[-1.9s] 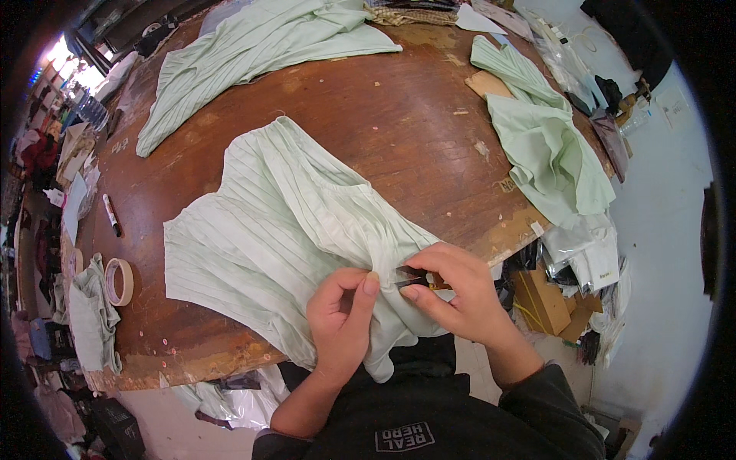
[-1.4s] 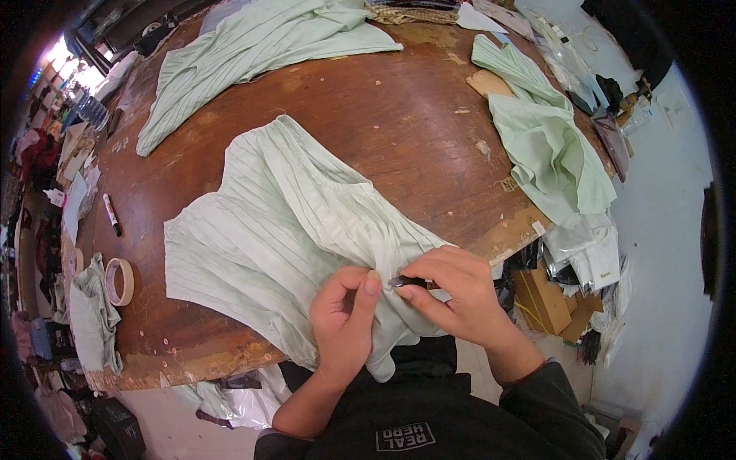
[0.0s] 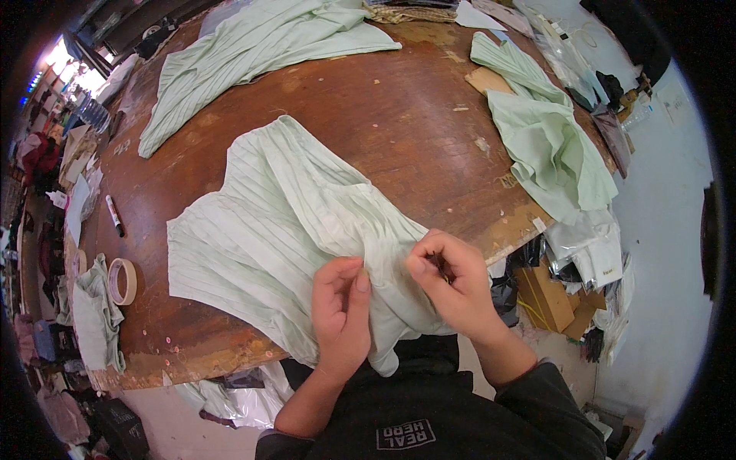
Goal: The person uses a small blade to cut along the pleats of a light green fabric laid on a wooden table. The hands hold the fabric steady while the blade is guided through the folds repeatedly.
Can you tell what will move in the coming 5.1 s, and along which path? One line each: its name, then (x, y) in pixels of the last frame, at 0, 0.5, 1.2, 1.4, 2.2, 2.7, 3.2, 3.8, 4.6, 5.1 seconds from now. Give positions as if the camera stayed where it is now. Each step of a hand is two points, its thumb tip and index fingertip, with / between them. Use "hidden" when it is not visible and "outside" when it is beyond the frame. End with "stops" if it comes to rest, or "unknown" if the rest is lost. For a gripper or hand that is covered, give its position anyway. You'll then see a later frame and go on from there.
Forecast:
black and yellow thread snips: (439, 267) (417, 280) (425, 260) (416, 279) (402, 282) (423, 282) (475, 252) (425, 289) (418, 287) (418, 288)
left hand: (363, 279)/(354, 259) (382, 295)/(362, 273) (374, 288)/(376, 277) (371, 287)/(374, 278) (374, 287)/(378, 276) (377, 289)/(378, 280) (370, 284)/(372, 278) (382, 290)/(378, 278) (385, 296)/(381, 281) (386, 297)/(383, 283)
right hand: (407, 274)/(413, 268) (390, 286)/(392, 281) (398, 266)/(404, 245) (401, 289)/(407, 259) (394, 286)/(397, 267) (391, 290)/(394, 269) (436, 246)/(448, 233) (396, 280)/(403, 280) (413, 297)/(419, 277) (411, 294)/(415, 279)

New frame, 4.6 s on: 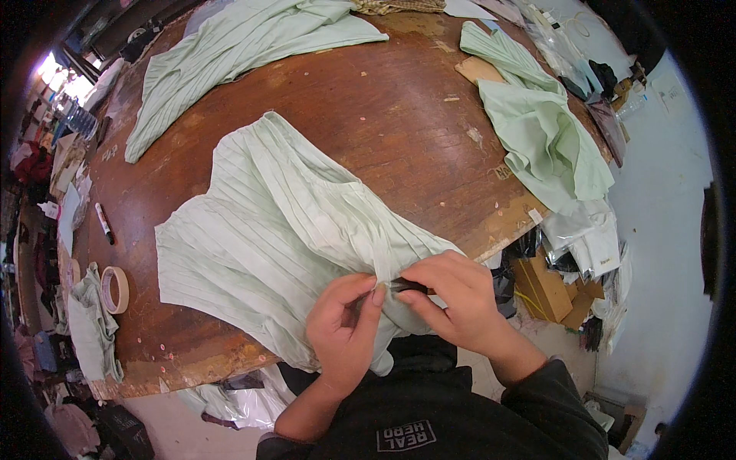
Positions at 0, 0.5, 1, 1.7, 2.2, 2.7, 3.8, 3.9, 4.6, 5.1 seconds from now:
light green pleated garment: (301, 240) (301, 240) (299, 241) (301, 241) (306, 241) (306, 242) (288, 247) stops
black and yellow thread snips: (411, 286) (411, 287) (409, 292) (430, 307) (415, 291) (433, 298) (396, 286) (396, 288) (396, 286) (430, 281)
left hand: (378, 295)/(372, 280) (378, 297)/(374, 282) (364, 295)/(352, 277) (353, 289)/(351, 287) (361, 288)/(369, 282) (376, 281)/(386, 284) (359, 265)/(355, 268) (359, 267)/(355, 269) (364, 264)/(360, 269) (357, 266)/(360, 258)
right hand: (406, 296)/(411, 276) (404, 294)/(407, 278) (398, 303)/(378, 270) (401, 316)/(395, 281) (384, 292)/(391, 283) (396, 297)/(402, 275) (388, 294)/(393, 274) (388, 294)/(393, 275) (389, 292)/(394, 277) (404, 289)/(411, 263)

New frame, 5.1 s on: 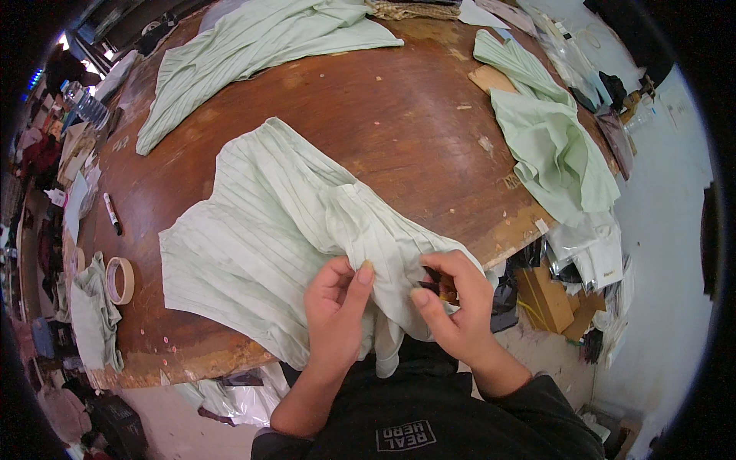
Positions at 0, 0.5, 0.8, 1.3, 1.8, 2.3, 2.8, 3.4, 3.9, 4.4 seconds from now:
black and yellow thread snips: (438, 285) (440, 300) (434, 297) (439, 300) (422, 287) (413, 287) (421, 348) (424, 332) stops
left hand: (367, 267)/(369, 260) (372, 272)/(371, 265) (371, 269)/(370, 259) (370, 269)/(371, 261) (365, 265)/(372, 256) (370, 266)/(375, 258) (372, 270)/(374, 264) (379, 287)/(379, 278) stops
right hand: (412, 292)/(420, 266) (411, 289)/(412, 278) (403, 294)/(404, 271) (406, 292)/(415, 280) (411, 293)/(416, 273) (402, 294)/(412, 278) (424, 330)/(400, 317) (426, 308)/(404, 311) (426, 306)/(406, 310) (421, 303)/(405, 309)

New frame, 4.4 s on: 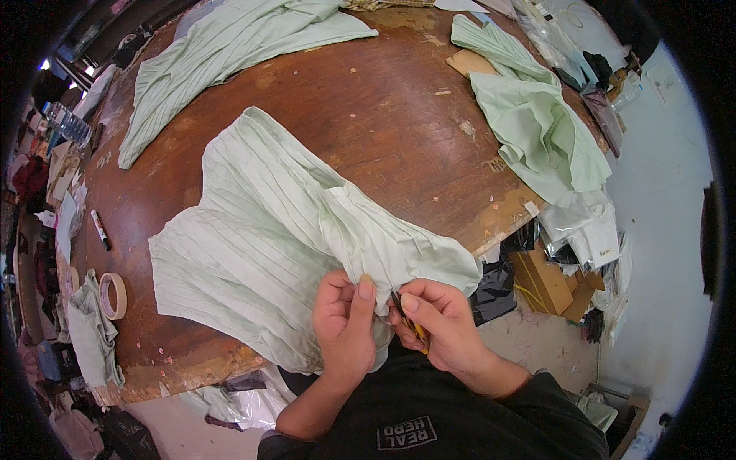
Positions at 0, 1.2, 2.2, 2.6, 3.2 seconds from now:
light green pleated garment: (291, 244) (291, 242) (285, 246) (281, 251) (268, 252)
black and yellow thread snips: (411, 322) (400, 277) (434, 280) (418, 253) (406, 270)
left hand: (364, 281)/(362, 271) (366, 287)/(364, 275) (309, 268)/(319, 251) (257, 272)/(242, 258) (342, 290)/(326, 277)
right hand: (408, 297)/(393, 304) (389, 268)/(390, 255) (398, 276)/(413, 252) (382, 252)/(383, 254) (373, 255)/(366, 270)

